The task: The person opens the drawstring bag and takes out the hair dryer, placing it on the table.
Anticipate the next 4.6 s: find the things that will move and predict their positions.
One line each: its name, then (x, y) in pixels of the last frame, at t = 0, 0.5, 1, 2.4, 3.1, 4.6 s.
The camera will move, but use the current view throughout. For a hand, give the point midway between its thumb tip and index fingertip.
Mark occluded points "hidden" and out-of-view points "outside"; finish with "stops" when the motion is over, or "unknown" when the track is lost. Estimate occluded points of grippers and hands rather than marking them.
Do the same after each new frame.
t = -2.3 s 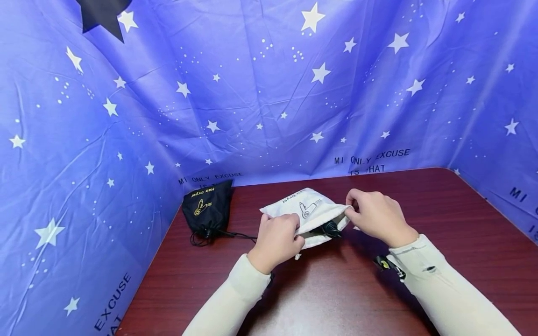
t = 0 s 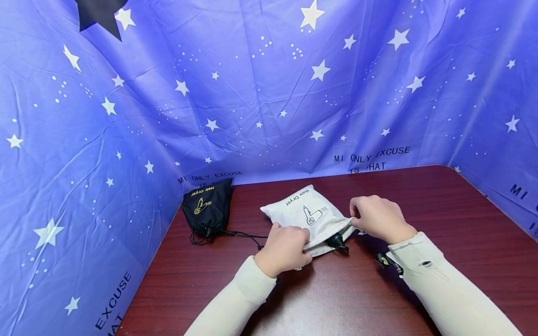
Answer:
dark teal hair dryer with wrapped cord: (335, 241) (335, 241) (335, 241) (334, 230) hidden hidden
left hand: (310, 254) (315, 254) (301, 226) (279, 209) (277, 218) (279, 220)
right hand: (364, 220) (363, 222) (359, 230) (342, 236) (349, 223) (352, 215)

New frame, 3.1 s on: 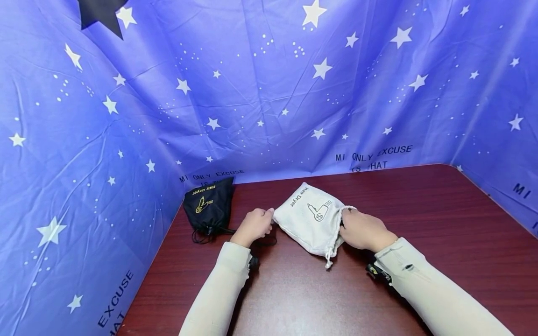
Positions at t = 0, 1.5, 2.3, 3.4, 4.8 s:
right hand: (351, 222) (353, 214) (356, 212) (358, 205) (366, 210)

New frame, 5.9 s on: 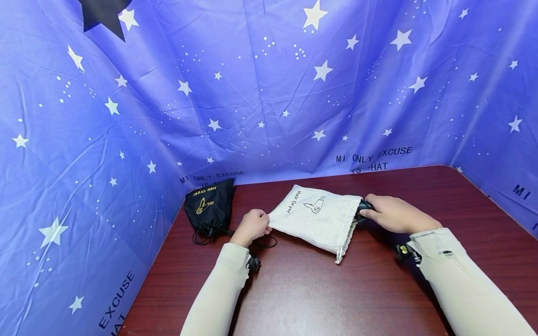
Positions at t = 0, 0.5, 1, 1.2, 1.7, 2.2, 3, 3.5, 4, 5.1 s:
left hand: (275, 221) (275, 221) (280, 217) (282, 214) (284, 212) stops
right hand: (371, 211) (372, 210) (371, 214) (369, 214) (368, 215) (371, 216) (377, 214) (378, 214) (380, 214) (384, 214)

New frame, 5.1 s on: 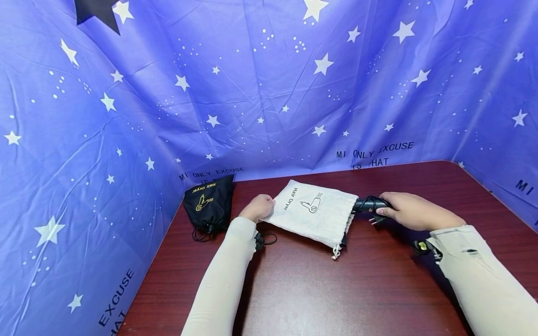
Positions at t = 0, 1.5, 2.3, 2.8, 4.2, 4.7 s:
right hand: (385, 210) (391, 211) (395, 213) (396, 212) (401, 210) (403, 211)

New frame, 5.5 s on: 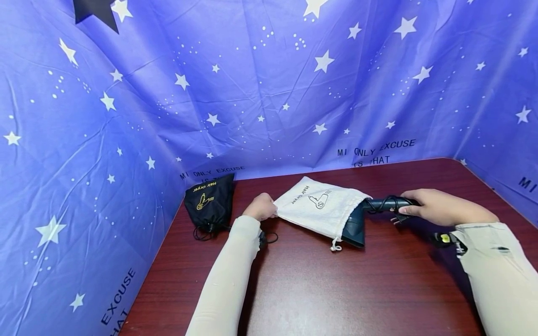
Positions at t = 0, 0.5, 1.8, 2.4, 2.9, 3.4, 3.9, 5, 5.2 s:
dark teal hair dryer with wrapped cord: (367, 207) (369, 208) (371, 211) (371, 212) (375, 212) (380, 215) (372, 215) (379, 214) (381, 214)
right hand: (406, 210) (408, 210) (409, 213) (410, 213) (416, 214) (421, 216) (414, 217) (423, 216) (425, 216)

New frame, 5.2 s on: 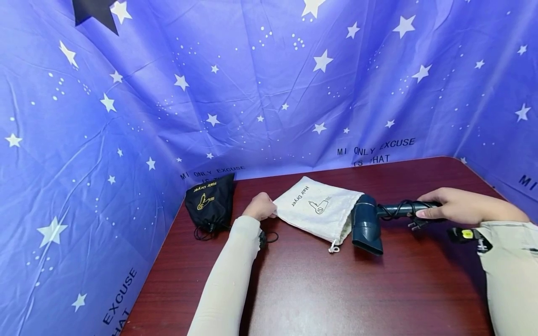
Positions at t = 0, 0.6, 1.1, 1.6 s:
dark teal hair dryer with wrapped cord: (381, 213) (386, 213) (390, 210) (393, 209)
right hand: (424, 214) (431, 215) (437, 215) (441, 214)

